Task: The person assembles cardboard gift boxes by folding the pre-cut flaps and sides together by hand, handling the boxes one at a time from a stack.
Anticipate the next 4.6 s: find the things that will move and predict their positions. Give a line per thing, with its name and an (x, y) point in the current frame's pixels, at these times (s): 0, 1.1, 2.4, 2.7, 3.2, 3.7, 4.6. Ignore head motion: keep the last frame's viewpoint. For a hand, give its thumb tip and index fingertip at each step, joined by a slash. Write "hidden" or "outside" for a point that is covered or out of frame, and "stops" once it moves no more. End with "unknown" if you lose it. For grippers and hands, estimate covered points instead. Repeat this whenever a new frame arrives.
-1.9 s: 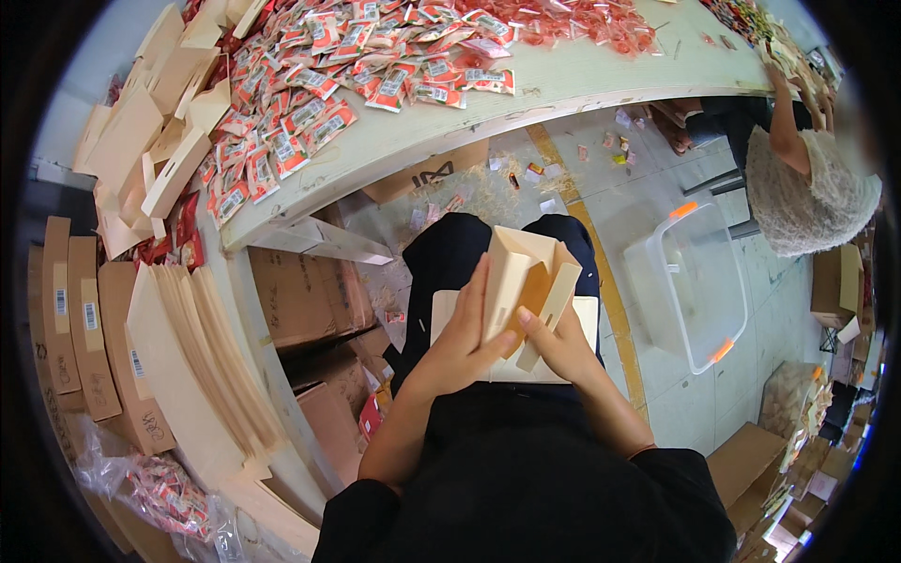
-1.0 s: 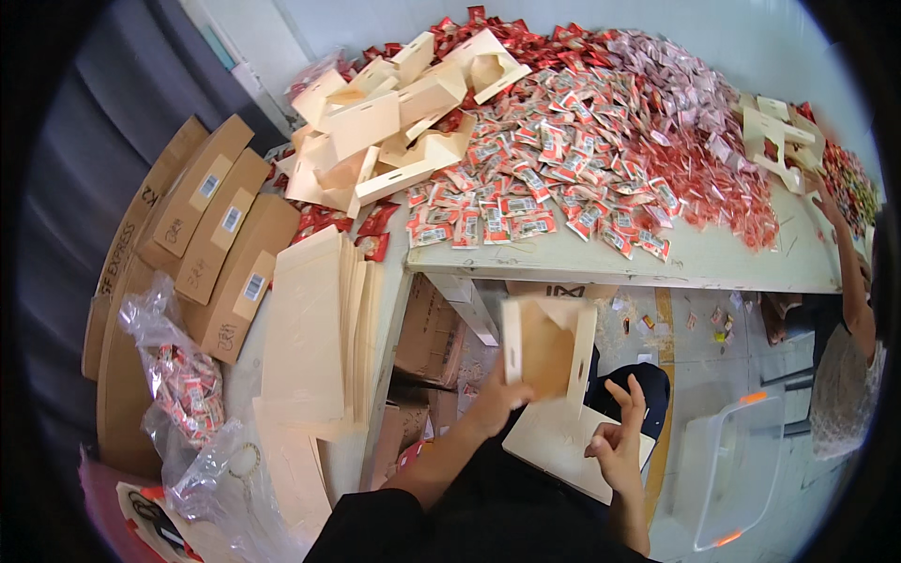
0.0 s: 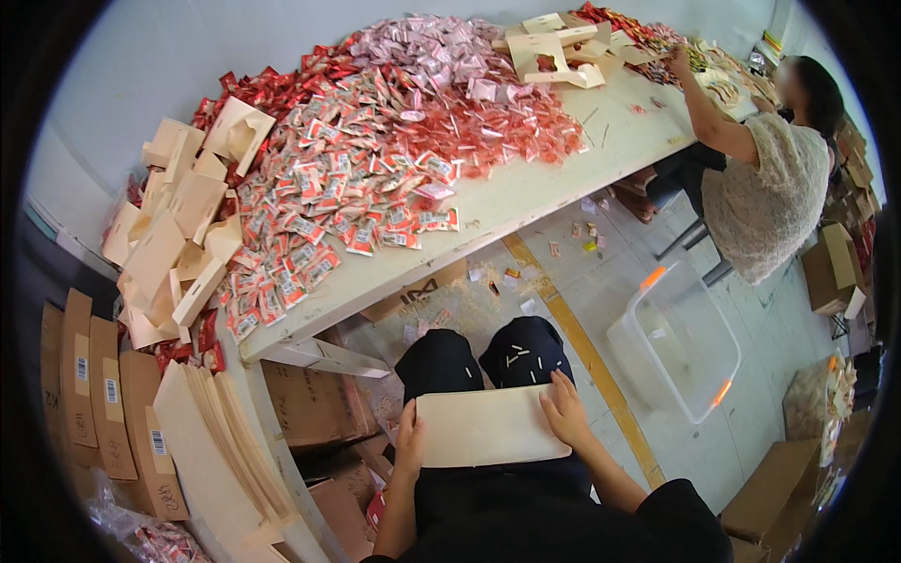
cream die-cut cardboard gift box: (490, 426) (479, 416) (426, 332) (429, 326) (424, 332) (411, 342) (405, 356)
stack of flat cream box blanks: (490, 429) (486, 435) (473, 438) stops
left hand: (425, 417)/(410, 396) (405, 419)/(421, 420) (451, 405)/(459, 391) (473, 410)/(474, 389) (477, 409)/(469, 387) (473, 406)/(468, 388) (480, 407)/(476, 391)
right hand: (546, 397)/(558, 373) (561, 391)/(563, 390) (507, 427)/(494, 380) (507, 389)/(499, 390) (498, 404)/(495, 384) (493, 396)/(490, 368) (497, 396)/(495, 356)

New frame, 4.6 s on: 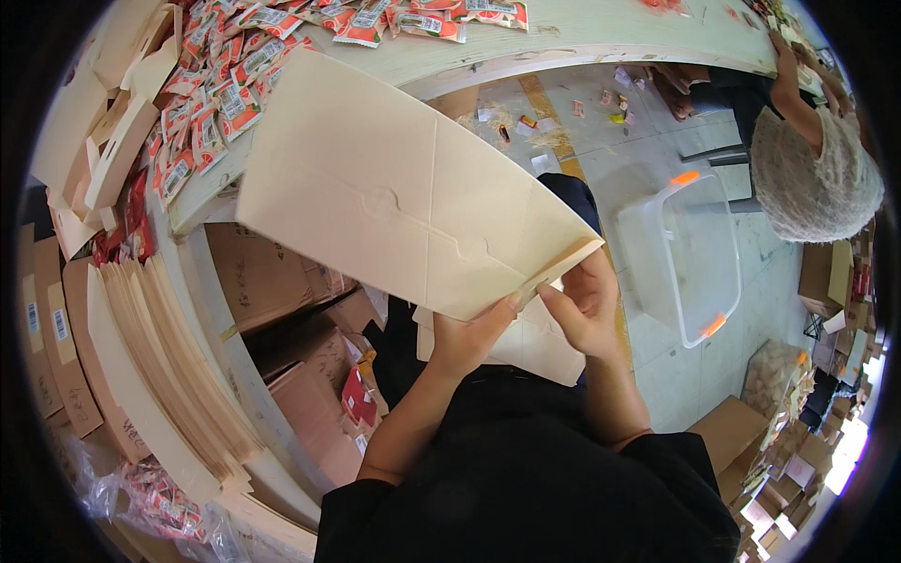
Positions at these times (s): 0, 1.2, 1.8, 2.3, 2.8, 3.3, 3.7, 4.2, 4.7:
cream die-cut cardboard gift box: (408, 208) (485, 230) (493, 159) (451, 190) (424, 206) (436, 221) (502, 239) (454, 298) (472, 286)
left hand: (515, 298)/(511, 273) (366, 266)/(402, 242) (470, 297)/(482, 281) (492, 316)/(497, 293) (500, 316)/(498, 289) (487, 328)/(489, 297) (507, 355)/(513, 319) (465, 343)/(468, 295) (462, 310)/(451, 276)
right hand: (545, 289)/(552, 229) (676, 215)/(651, 230) (548, 281)/(551, 257) (527, 298)/(524, 272) (522, 303)/(524, 276) (526, 328)/(524, 311) (563, 291)/(578, 215) (468, 352)/(525, 237) (535, 307)/(547, 271)

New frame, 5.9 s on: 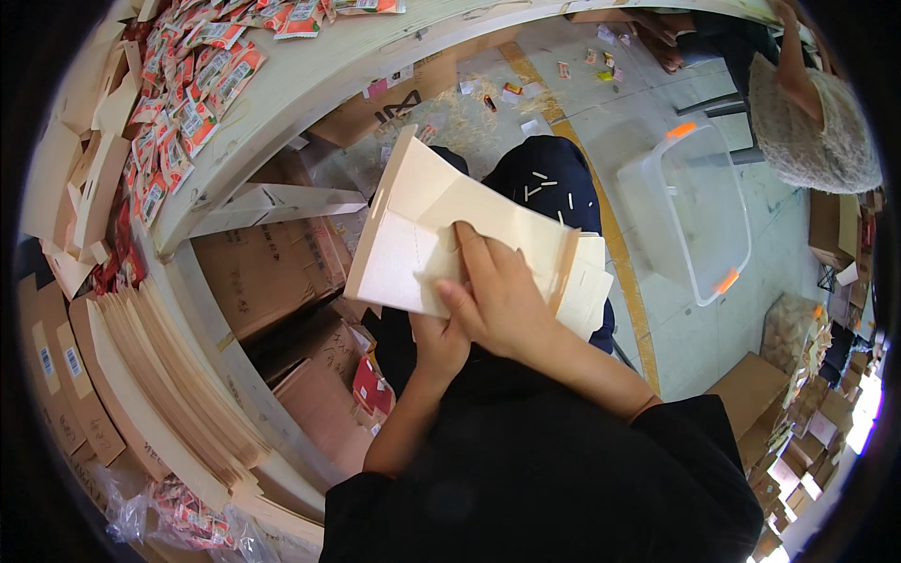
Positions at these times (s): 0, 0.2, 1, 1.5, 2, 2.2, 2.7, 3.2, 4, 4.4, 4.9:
cream die-cut cardboard gift box: (458, 246) (461, 260) (446, 292) (440, 302) (440, 296) (409, 296) (397, 279) (398, 284) (416, 273) (374, 239) hidden
left hand: (460, 288)/(454, 252) (462, 302)/(456, 266) (394, 288)/(398, 228) (408, 302)/(427, 233) (397, 323)/(405, 241) (382, 304)/(366, 240) (376, 294)/(344, 260) (394, 303)/(357, 266) (367, 286)/(360, 235) (362, 287)/(326, 228) (239, 55)/(201, 35)
right hand: (448, 290)/(462, 229) (475, 270)/(470, 232) (454, 336)/(470, 326) (436, 382)/(407, 342) (455, 358)/(433, 319) (481, 349)/(479, 302) (459, 301)/(466, 261) (460, 274)/(471, 275) (482, 243)/(473, 245) (546, 223)/(513, 175) (616, 231)/(637, 203)

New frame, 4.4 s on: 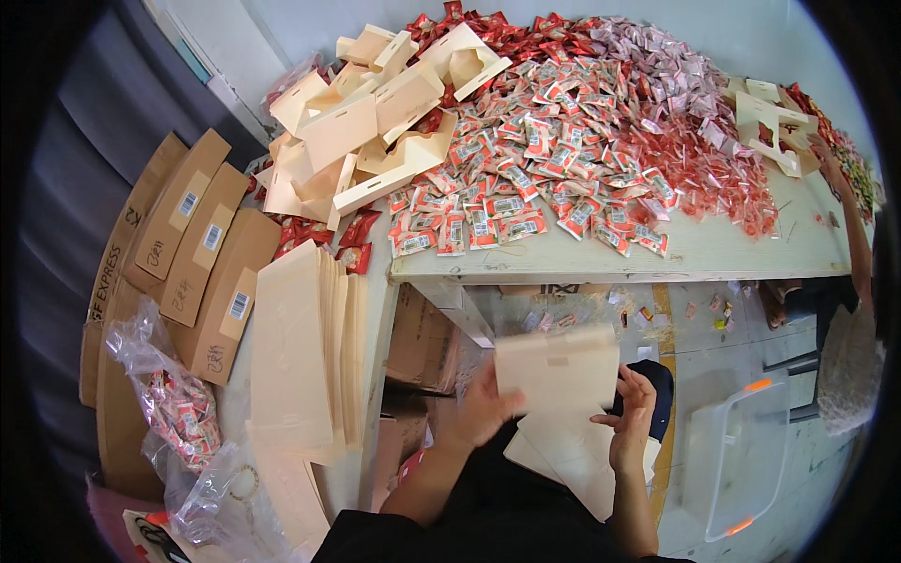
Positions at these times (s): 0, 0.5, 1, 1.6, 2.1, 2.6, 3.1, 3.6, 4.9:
cream die-cut cardboard gift box: (556, 370) (470, 31) hidden hidden hidden hidden hidden hidden hidden
cream die-cut cardboard gift box: (570, 448) (570, 448) (581, 450) (571, 455) (586, 414) (586, 391) (572, 369) (568, 374) (559, 378)
stack of flat cream box blanks: (574, 453) (574, 453) (580, 449) (584, 429) stops
left hand: (528, 391)/(522, 349) (553, 231)/(531, 189) (536, 417)/(531, 390) (523, 414)/(527, 376) (548, 410)/(563, 394) (570, 423)/(579, 405) (577, 430)/(584, 412) (583, 449)/(586, 414) (591, 449)/(592, 426)
right hand: (639, 406)/(631, 375) (671, 440)/(693, 424) (647, 459)/(665, 442) (636, 469)/(645, 453) (633, 434)/(634, 422) (596, 466)/(614, 427) (600, 437)/(620, 421) (602, 446)/(624, 416) (619, 420)/(634, 400)

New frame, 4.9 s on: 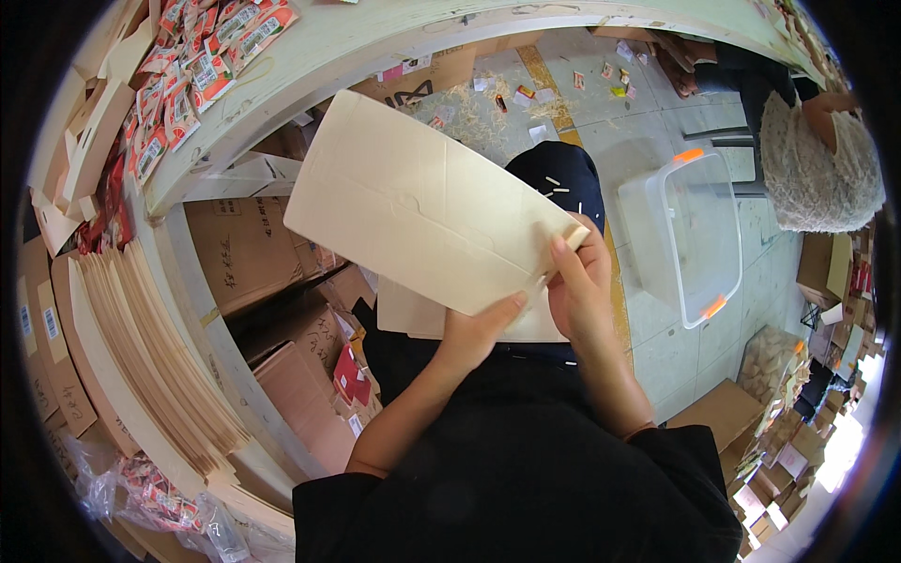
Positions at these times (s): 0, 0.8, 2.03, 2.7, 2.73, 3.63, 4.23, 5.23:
cream die-cut cardboard gift box: (429, 211) (488, 279) (435, 191) (434, 210) (434, 213) (447, 265) (460, 276) (500, 290)
left hand: (517, 294)/(505, 260) (345, 266)/(411, 239) (472, 287)/(479, 282) (477, 292)/(472, 268) (473, 292)/(470, 267) (435, 289)/(445, 257) (446, 291)/(440, 260) (485, 314)/(478, 285)
right hand: (541, 245)/(551, 209) (591, 222)/(579, 212) (505, 284)/(510, 261) (527, 274)/(526, 255) (534, 264)/(535, 248) (462, 304)/(512, 186) (534, 256)/(545, 218) (524, 259)/(528, 205)

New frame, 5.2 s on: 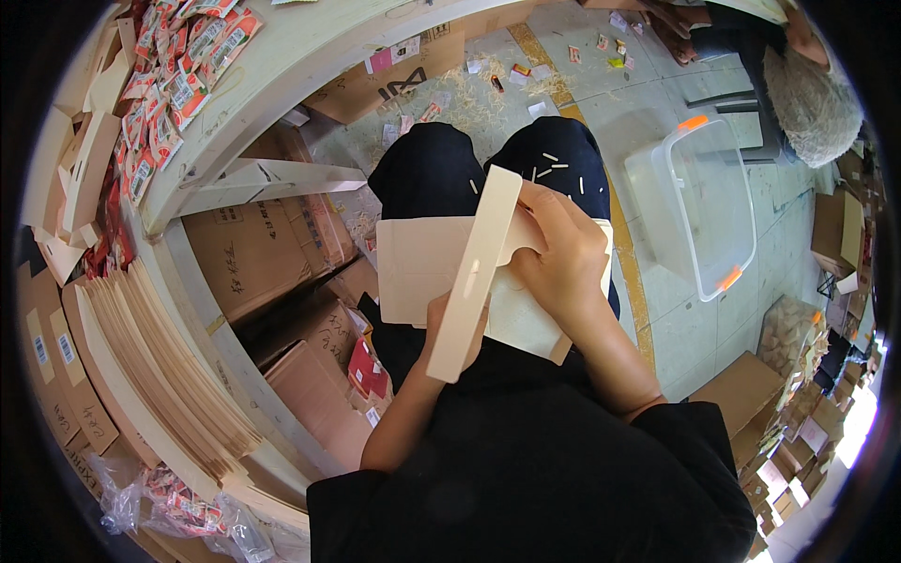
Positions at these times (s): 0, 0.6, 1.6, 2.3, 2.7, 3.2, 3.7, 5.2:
cream die-cut cardboard gift box: (500, 274) (462, 261) (463, 247) (436, 313) (464, 298) (463, 294) (432, 286) (422, 267)
left hand: (488, 300)/(477, 270) (455, 286)/(438, 250) (415, 280)/(420, 253) (389, 254)/(450, 230) (398, 257)/(450, 231) (392, 296)/(433, 228) (396, 288)/(388, 212) (387, 262)/(368, 229)
right hand: (522, 240)/(519, 183) (538, 231)/(539, 177) (490, 276)/(498, 277) (449, 370)/(450, 340) (442, 367)/(432, 321) (447, 353)/(443, 302) (520, 328)/(539, 281) (491, 258)/(525, 233)

